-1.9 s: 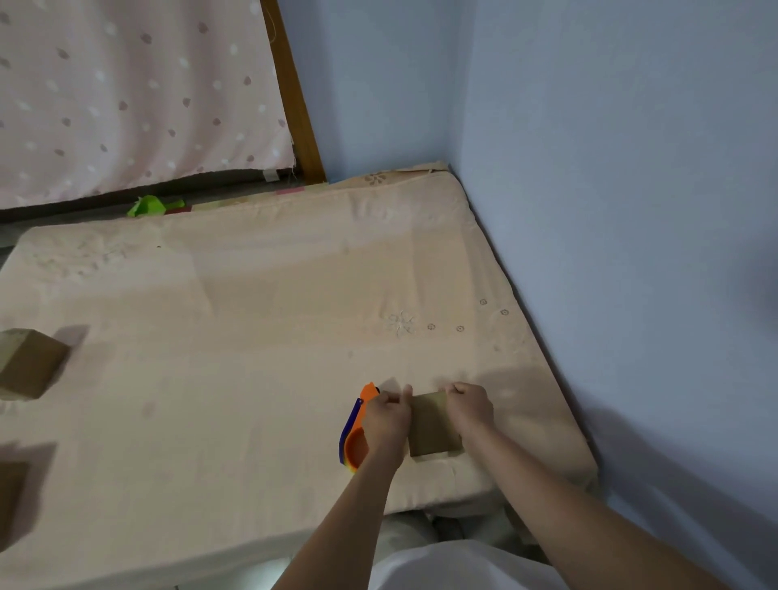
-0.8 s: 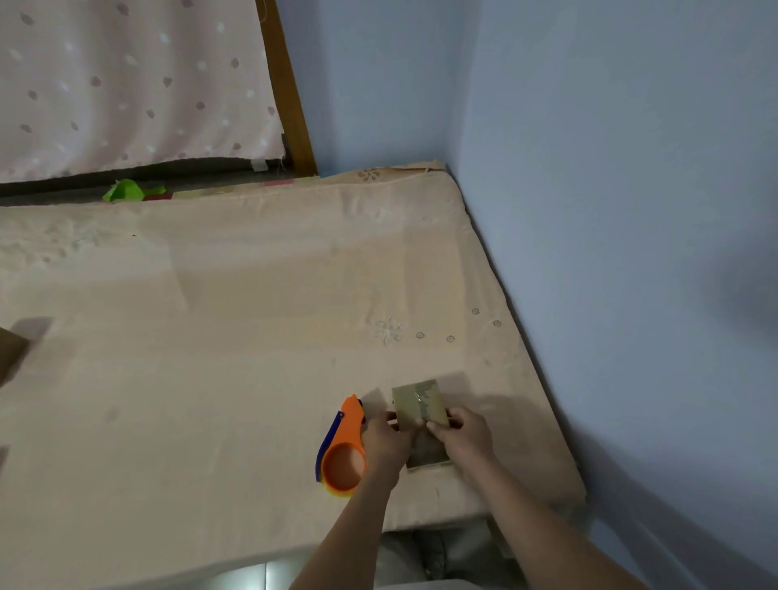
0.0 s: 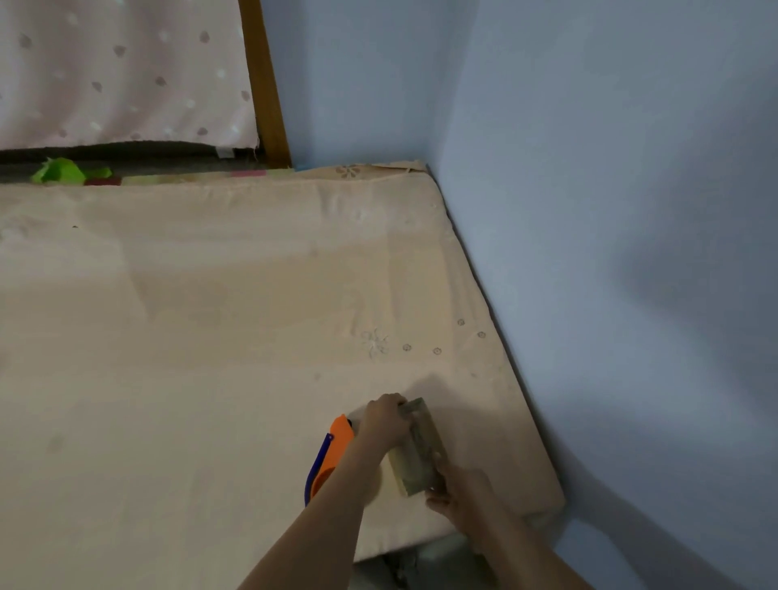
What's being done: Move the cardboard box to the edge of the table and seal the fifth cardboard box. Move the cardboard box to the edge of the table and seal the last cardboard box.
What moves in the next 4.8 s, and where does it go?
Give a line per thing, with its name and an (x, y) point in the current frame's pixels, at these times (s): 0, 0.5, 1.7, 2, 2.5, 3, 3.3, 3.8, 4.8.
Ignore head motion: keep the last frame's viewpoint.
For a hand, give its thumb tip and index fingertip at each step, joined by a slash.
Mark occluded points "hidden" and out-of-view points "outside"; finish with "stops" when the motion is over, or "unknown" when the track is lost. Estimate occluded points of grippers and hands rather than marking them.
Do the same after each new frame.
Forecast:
small brown cardboard box: (416, 448) (413, 442) (64, 544) outside outside outside outside outside outside
left hand: (404, 412)/(407, 411) (406, 454)/(398, 452) outside outside outside outside outside outside outside
right hand: (426, 458)/(429, 473) (423, 453)/(420, 447) (23, 582)/(54, 551) outside outside outside outside outside outside

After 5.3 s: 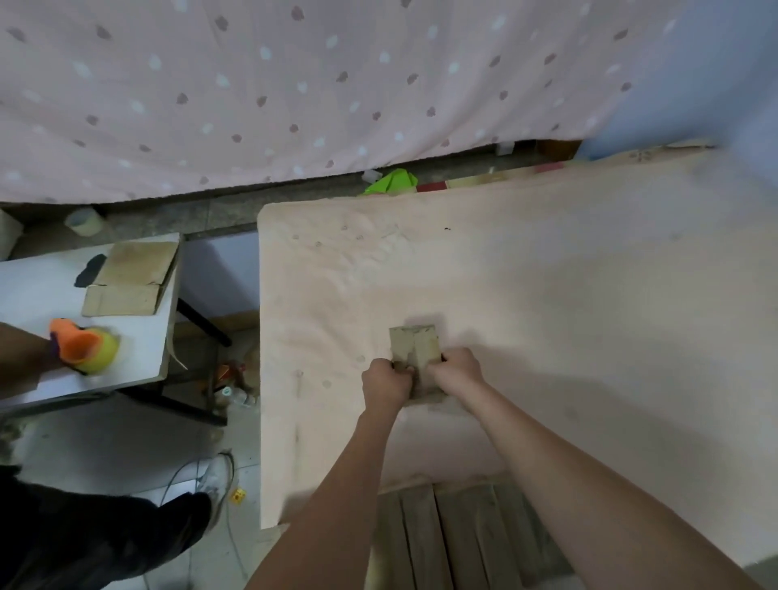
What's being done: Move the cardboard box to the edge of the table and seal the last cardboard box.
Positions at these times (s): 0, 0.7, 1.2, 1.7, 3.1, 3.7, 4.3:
small cardboard box with torn surface: (416, 360) (613, 474) outside outside outside outside outside
left hand: (409, 369)/(403, 379) (612, 490)/(594, 483) outside outside outside outside outside
right hand: (431, 370)/(428, 373) (643, 510)/(631, 507) outside outside outside outside outside

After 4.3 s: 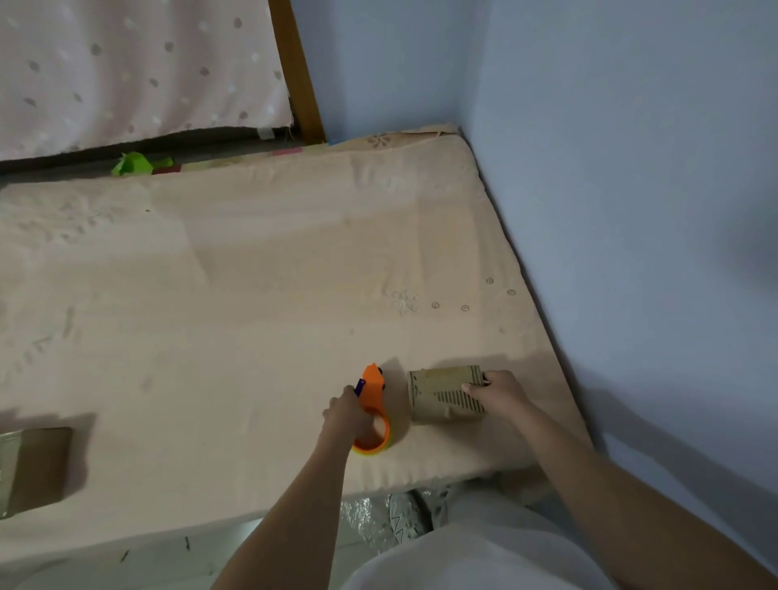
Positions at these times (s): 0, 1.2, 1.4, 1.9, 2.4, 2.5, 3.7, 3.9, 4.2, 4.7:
orange and blue tape dispenser: (370, 410) (390, 385) (392, 388) (405, 385) (419, 383) (421, 380) (397, 393) stops
left hand: (362, 415)/(354, 403) (380, 399)/(379, 373) (379, 398)/(379, 375) (391, 393)/(389, 362) (405, 386)/(400, 358) (403, 385)/(404, 357) (369, 404)/(378, 367) stops
right hand: (463, 385)/(466, 387) (419, 365)/(422, 365) (420, 374)/(423, 372) (443, 383)/(441, 383) (469, 381)/(468, 375) (468, 379)/(471, 373) (483, 383)/(491, 384) (483, 383)/(492, 384) (492, 384)/(497, 382) (480, 379)/(482, 388)

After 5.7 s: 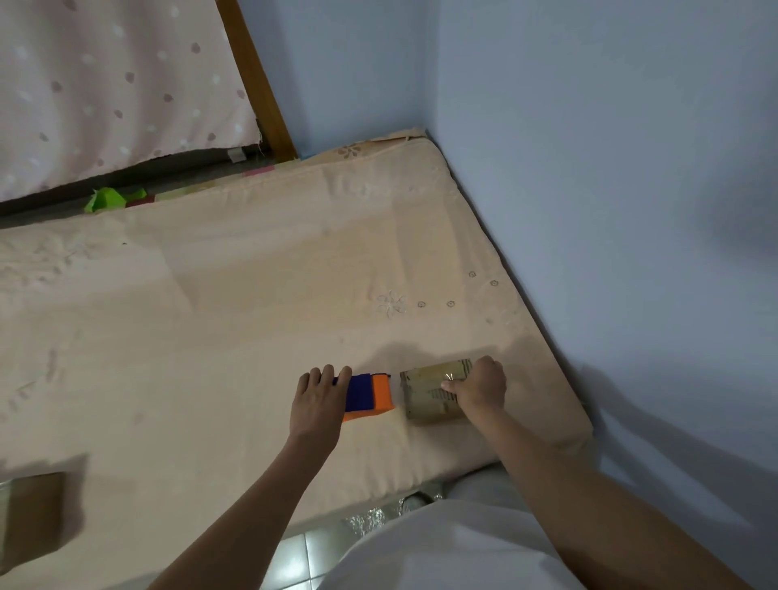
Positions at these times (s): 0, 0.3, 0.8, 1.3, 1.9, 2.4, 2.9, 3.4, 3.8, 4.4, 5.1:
orange and blue tape dispenser: (361, 397) (362, 401) (330, 405) (364, 403) (356, 398) stops
left hand: (333, 416)/(342, 374) (339, 416)/(353, 375) (333, 412)/(334, 379) (342, 412)/(342, 409) (404, 387)/(402, 389) (393, 385)/(399, 397) (416, 379)/(405, 391) (415, 378)/(408, 396) (438, 394)/(411, 392) (419, 382)/(407, 402) (425, 394)/(409, 405)
right hand: (440, 383)/(474, 371) (441, 384)/(475, 370) (442, 385)/(476, 371) (440, 384)/(474, 371) (443, 382)/(479, 375) (441, 383)/(474, 376) (436, 374)/(472, 374) (467, 370)/(482, 380) (442, 395)/(475, 375) (455, 374)/(475, 380) (449, 389)/(464, 389)

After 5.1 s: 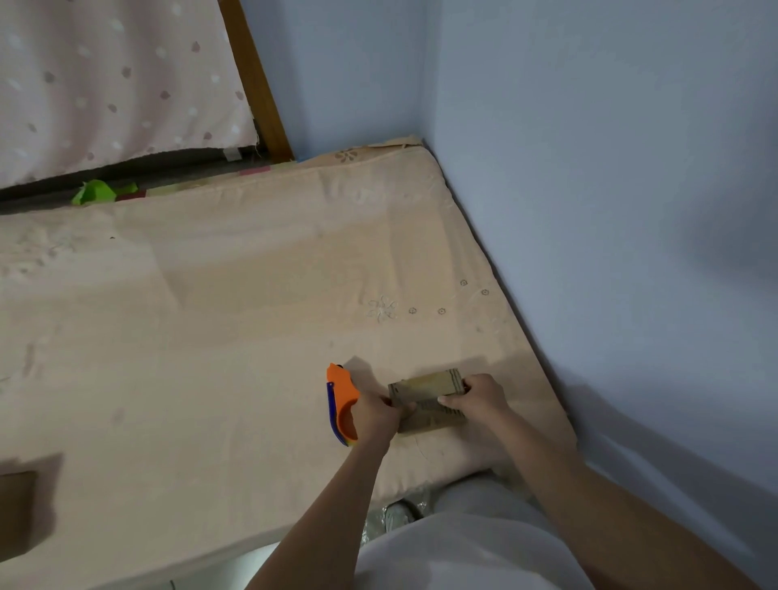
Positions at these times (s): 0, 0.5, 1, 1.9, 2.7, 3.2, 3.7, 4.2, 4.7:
small cardboard box with torn surface: (428, 400) (430, 390) (425, 373) stops
orange and blue tape dispenser: (344, 405) (344, 405) (344, 405) (351, 403) (379, 392) (384, 397) (382, 406) (385, 419) (389, 423)
left hand: (414, 401)/(397, 412) (410, 391)/(393, 376) (418, 388)/(406, 379) (336, 421)/(327, 415) (353, 406)/(363, 379) (368, 413)/(370, 383) (369, 421)/(379, 420) (366, 436)/(375, 426) (374, 441)/(390, 432)
right hand: (438, 397)/(452, 397) (437, 383)/(452, 366) (435, 384)/(449, 385) (431, 381)/(440, 383) (404, 377)/(403, 373) (401, 390)/(399, 382) (403, 374)/(404, 353) (398, 375)/(396, 357) (401, 381)/(403, 366)

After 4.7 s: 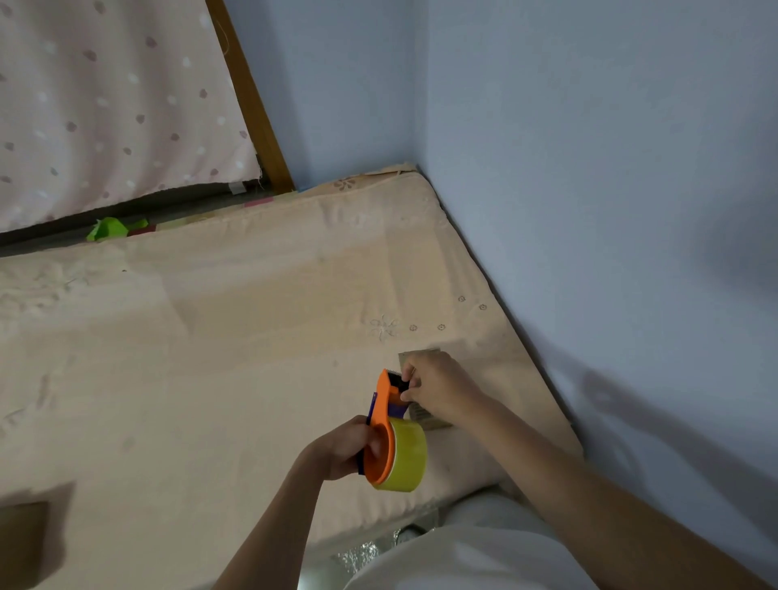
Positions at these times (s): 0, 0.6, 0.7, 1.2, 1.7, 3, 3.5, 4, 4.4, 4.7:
orange and blue tape dispenser: (391, 434) (384, 443) (382, 442) (383, 449) (368, 447) (374, 412) (373, 406) (381, 402) (385, 403) (387, 406)
left hand: (378, 455)/(394, 446) (376, 458)/(391, 451) (376, 457)/(392, 450) (375, 462)/(390, 458) (361, 446)/(367, 441) (347, 408)/(354, 393) (351, 408)/(356, 386) (371, 406)/(358, 380) (362, 404)/(360, 378) (363, 410)/(361, 385)
right hand: (402, 394)/(404, 379) (402, 401)/(401, 390) (402, 395)/(398, 390) (403, 393)/(402, 394) (403, 387)/(404, 391) (414, 401)/(413, 386) (409, 403)/(410, 389) (417, 400)/(414, 395) (421, 409)/(416, 405) (429, 399)/(427, 398)

